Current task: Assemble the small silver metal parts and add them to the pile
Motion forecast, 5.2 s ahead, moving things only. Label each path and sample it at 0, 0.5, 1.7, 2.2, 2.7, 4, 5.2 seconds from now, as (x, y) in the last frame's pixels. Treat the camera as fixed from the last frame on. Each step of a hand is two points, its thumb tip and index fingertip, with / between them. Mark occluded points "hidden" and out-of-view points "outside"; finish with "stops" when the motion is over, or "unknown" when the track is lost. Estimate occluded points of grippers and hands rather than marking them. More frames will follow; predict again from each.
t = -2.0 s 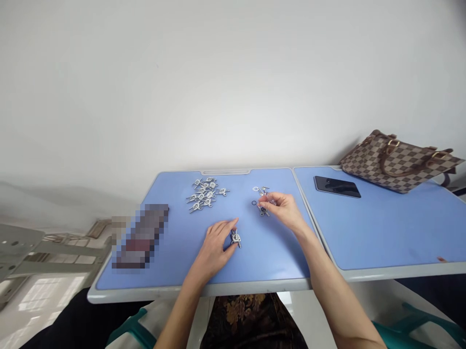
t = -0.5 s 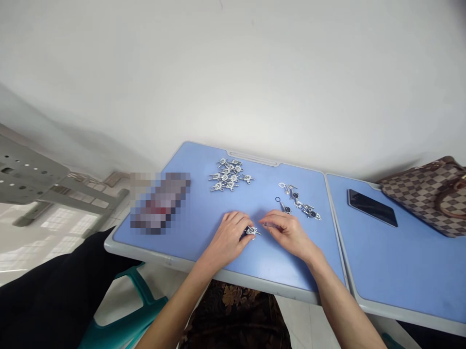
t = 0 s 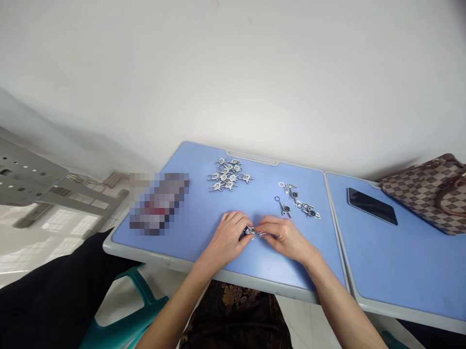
right hand: (263, 232)/(252, 234) (273, 220)/(268, 217) (263, 222)/(253, 209) (263, 221)/(252, 211) (264, 218)/(256, 211) (264, 222)/(254, 206) (260, 223)/(251, 208)

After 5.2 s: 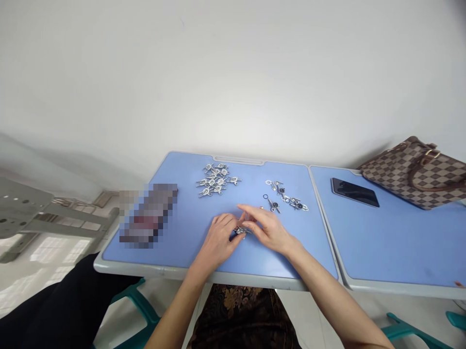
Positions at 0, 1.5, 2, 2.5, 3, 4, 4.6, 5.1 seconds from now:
right hand: (247, 222)/(237, 208) (252, 219)/(240, 211) (247, 218)/(248, 220) (245, 225)/(241, 228) (237, 230)/(238, 233) (238, 225)/(237, 229) (242, 225)/(230, 218) (244, 223)/(240, 224)

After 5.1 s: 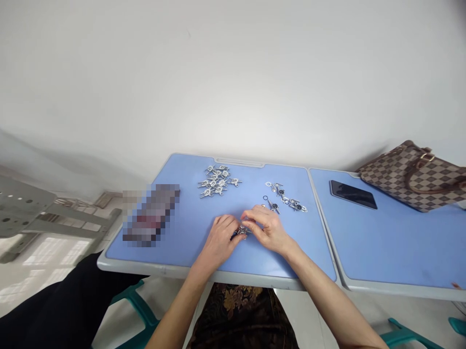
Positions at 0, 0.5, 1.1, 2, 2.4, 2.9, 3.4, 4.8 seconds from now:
silver pronged metal assembly: (242, 231) (242, 231) (242, 232) (242, 232) (242, 231) (237, 217) hidden hidden
black-centered pronged metal part: (274, 206) (274, 206) (274, 206) (274, 206) (274, 206) (274, 206) (274, 206) (256, 219)
thin silver metal rod: hidden hidden (246, 223) hidden hidden (277, 197) (290, 200) hidden
left hand: (246, 234)/(243, 232) (246, 234)/(245, 228) (247, 236)/(244, 233) (247, 235)/(244, 232) (245, 233)/(243, 233) (239, 219)/(239, 218) (234, 188)/(236, 188) (259, 230)/(262, 211)
right hand: (244, 222)/(241, 223) (246, 225)/(236, 217) (252, 218)/(246, 216) (248, 223)/(244, 225) (247, 225)/(243, 225) (294, 187)/(291, 189) (305, 183)/(301, 185) (283, 197)/(280, 201)

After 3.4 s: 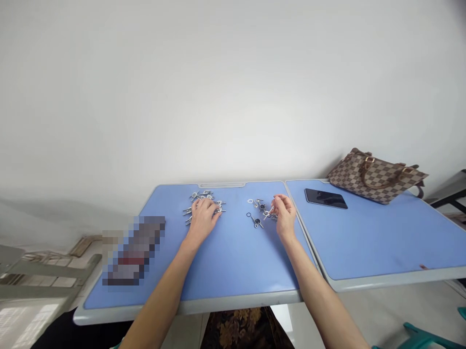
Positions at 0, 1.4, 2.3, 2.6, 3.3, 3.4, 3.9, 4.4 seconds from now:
black-centered pronged metal part: (257, 222) (241, 239) (236, 236) stops
left hand: (219, 212)/(220, 211) (246, 249)/(246, 229) (233, 239)/(242, 229) (233, 242)/(238, 236) (230, 241)/(238, 236) (231, 240)/(238, 237) (235, 240)/(239, 238) (236, 241)/(239, 236)
right hand: (277, 197)/(276, 199) (262, 212)/(261, 217) (276, 210)/(276, 210) (269, 208)/(269, 212) (244, 234)/(241, 237) (243, 235)/(241, 237) (244, 240)/(242, 239) (249, 227)/(248, 232)

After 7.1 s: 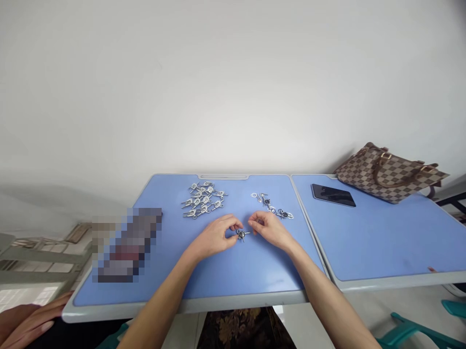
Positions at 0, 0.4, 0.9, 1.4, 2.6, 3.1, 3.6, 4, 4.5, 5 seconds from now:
square silver plate with hole: hidden hidden hidden hidden (272, 212) (265, 218) (249, 222) (244, 221) (245, 216) hidden
left hand: (233, 236)/(243, 232) (242, 243)/(242, 236) (240, 236)/(243, 234) (239, 239)/(241, 234) (224, 224)/(235, 220) (226, 223)/(235, 221) (243, 220)/(243, 218) (244, 217)/(244, 219) (243, 216)/(242, 219) (249, 229)/(246, 234)
right hand: (250, 223)/(250, 227) (255, 234)/(253, 236) (254, 233)/(251, 236) (260, 220)/(258, 223) (273, 211)/(271, 206) (269, 220)/(268, 218) (252, 223)/(251, 221) (248, 220)/(248, 218) (248, 217)/(247, 217) (254, 233)/(252, 236)

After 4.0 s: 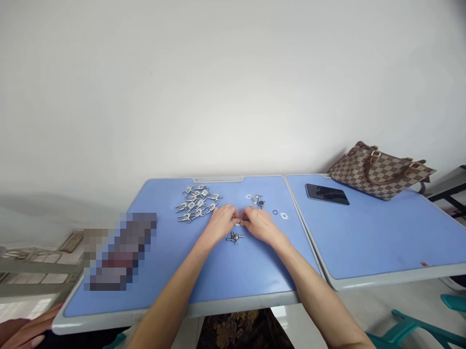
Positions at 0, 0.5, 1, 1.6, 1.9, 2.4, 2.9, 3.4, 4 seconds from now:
square silver plate with hole: (240, 223) (239, 218) hidden hidden hidden (236, 234) stops
left hand: (239, 220)/(239, 221) (237, 218)/(236, 221) (243, 231)/(240, 237) (236, 228)/(234, 232) (236, 228)/(234, 232) (229, 232)/(233, 233) (230, 242)/(235, 234) (231, 239)/(240, 234) (233, 236)/(241, 234)
right hand: (243, 222)/(243, 220) (242, 219)/(241, 220) (249, 235)/(246, 239) (247, 241)/(244, 247) (245, 237)/(243, 240) (247, 231)/(241, 229) (248, 237)/(246, 239) stops

